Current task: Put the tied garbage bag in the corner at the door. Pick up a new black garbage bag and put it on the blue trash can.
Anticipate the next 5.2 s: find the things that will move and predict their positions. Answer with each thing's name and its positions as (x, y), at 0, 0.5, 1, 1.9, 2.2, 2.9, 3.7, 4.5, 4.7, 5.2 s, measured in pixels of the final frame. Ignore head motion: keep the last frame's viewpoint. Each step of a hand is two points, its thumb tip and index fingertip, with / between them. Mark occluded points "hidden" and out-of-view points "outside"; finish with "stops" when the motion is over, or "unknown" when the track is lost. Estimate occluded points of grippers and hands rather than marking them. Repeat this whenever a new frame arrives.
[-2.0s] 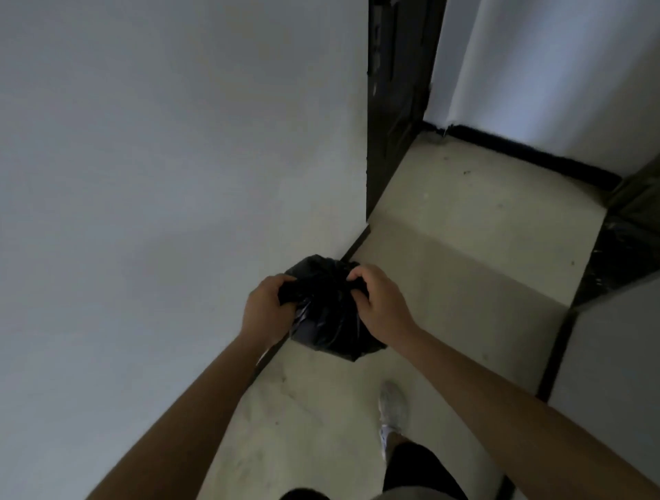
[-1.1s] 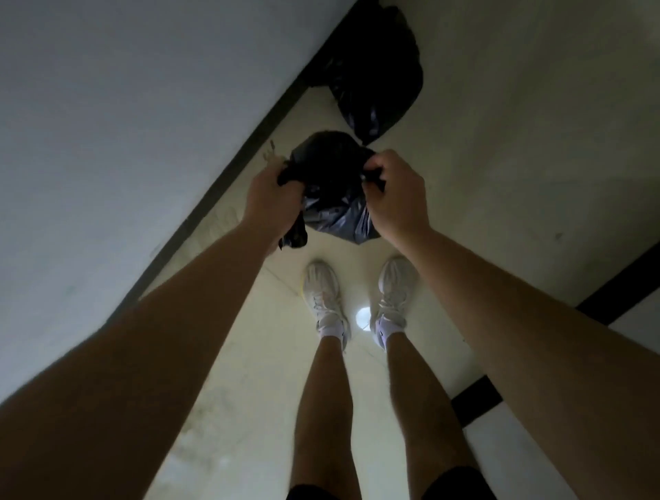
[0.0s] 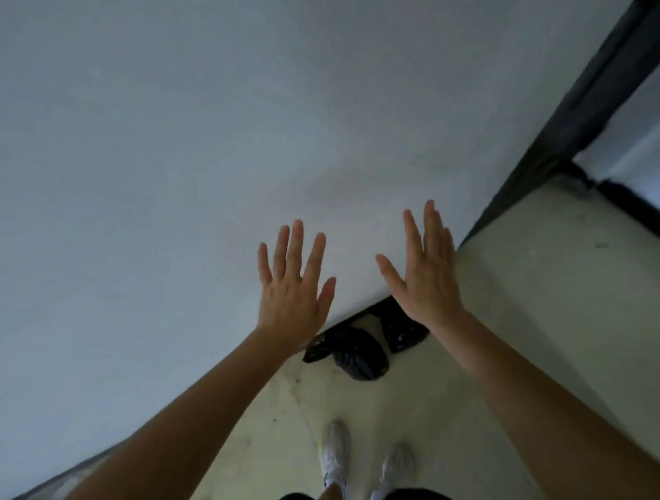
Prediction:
left hand: (332, 279)/(316, 236) outside unknown
right hand: (380, 254)/(411, 209) outside unknown

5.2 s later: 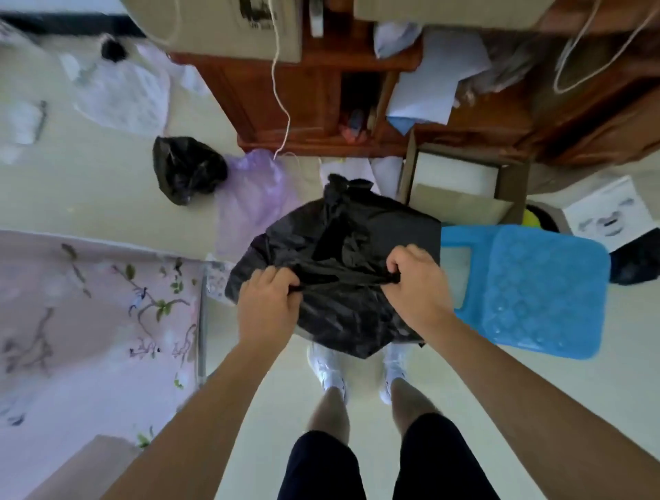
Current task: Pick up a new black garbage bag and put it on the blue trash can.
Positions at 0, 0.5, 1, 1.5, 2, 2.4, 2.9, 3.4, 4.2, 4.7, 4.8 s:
empty black garbage bag: (338, 270) (510, 239) outside outside outside outside hidden outside outside outside outside
left hand: (290, 298)/(292, 289) (556, 64)/outside outside unknown
right hand: (388, 287)/(390, 274) outside unknown

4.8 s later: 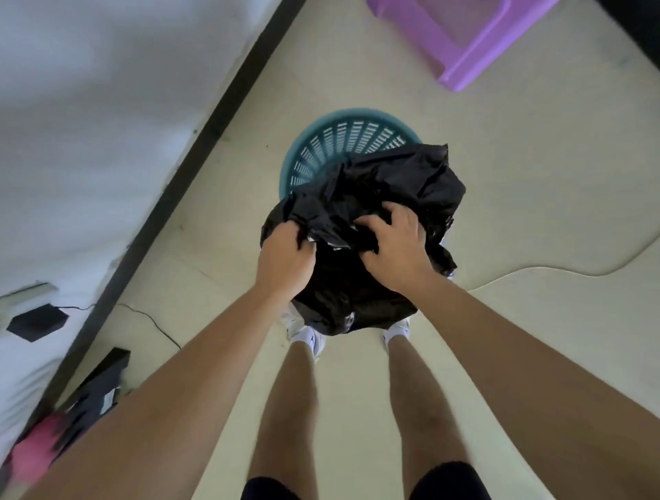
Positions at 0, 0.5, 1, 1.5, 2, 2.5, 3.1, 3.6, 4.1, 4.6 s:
empty black garbage bag: (356, 232) (359, 222) (345, 203) (355, 187) (362, 188) (354, 192) (357, 198) (361, 200) (356, 173) (355, 169)
left hand: (305, 236)/(302, 246) (296, 250)/(274, 225) (319, 201)/(323, 189) (303, 167)/(293, 158) (359, 216)/(336, 164) (231, 193)/(225, 189) (274, 199)/(268, 164) (295, 165)/(285, 160) (296, 125)/(286, 126) (301, 130)/(301, 137)
right hand: (366, 250)/(361, 218) (381, 217)/(418, 160) (345, 204)/(352, 178) (413, 150)/(412, 151) (397, 157)/(401, 170) (453, 164)/(450, 159) (427, 163)/(428, 159) (432, 149)/(434, 157) (420, 121)/(418, 124) (401, 103)/(404, 120)

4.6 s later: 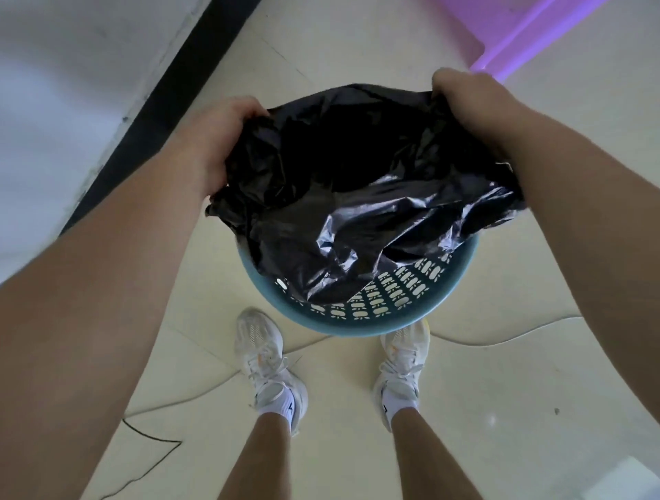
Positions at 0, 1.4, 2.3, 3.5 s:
empty black garbage bag: (356, 186) (368, 209) (372, 220) (338, 185)
left hand: (272, 120)/(271, 131) (282, 314)/(283, 315) (273, 265)/(210, 245) (250, 191)/(193, 136)
right hand: (434, 85)/(437, 112) (508, 277)/(478, 292) (484, 251)/(570, 212) (425, 156)/(460, 106)

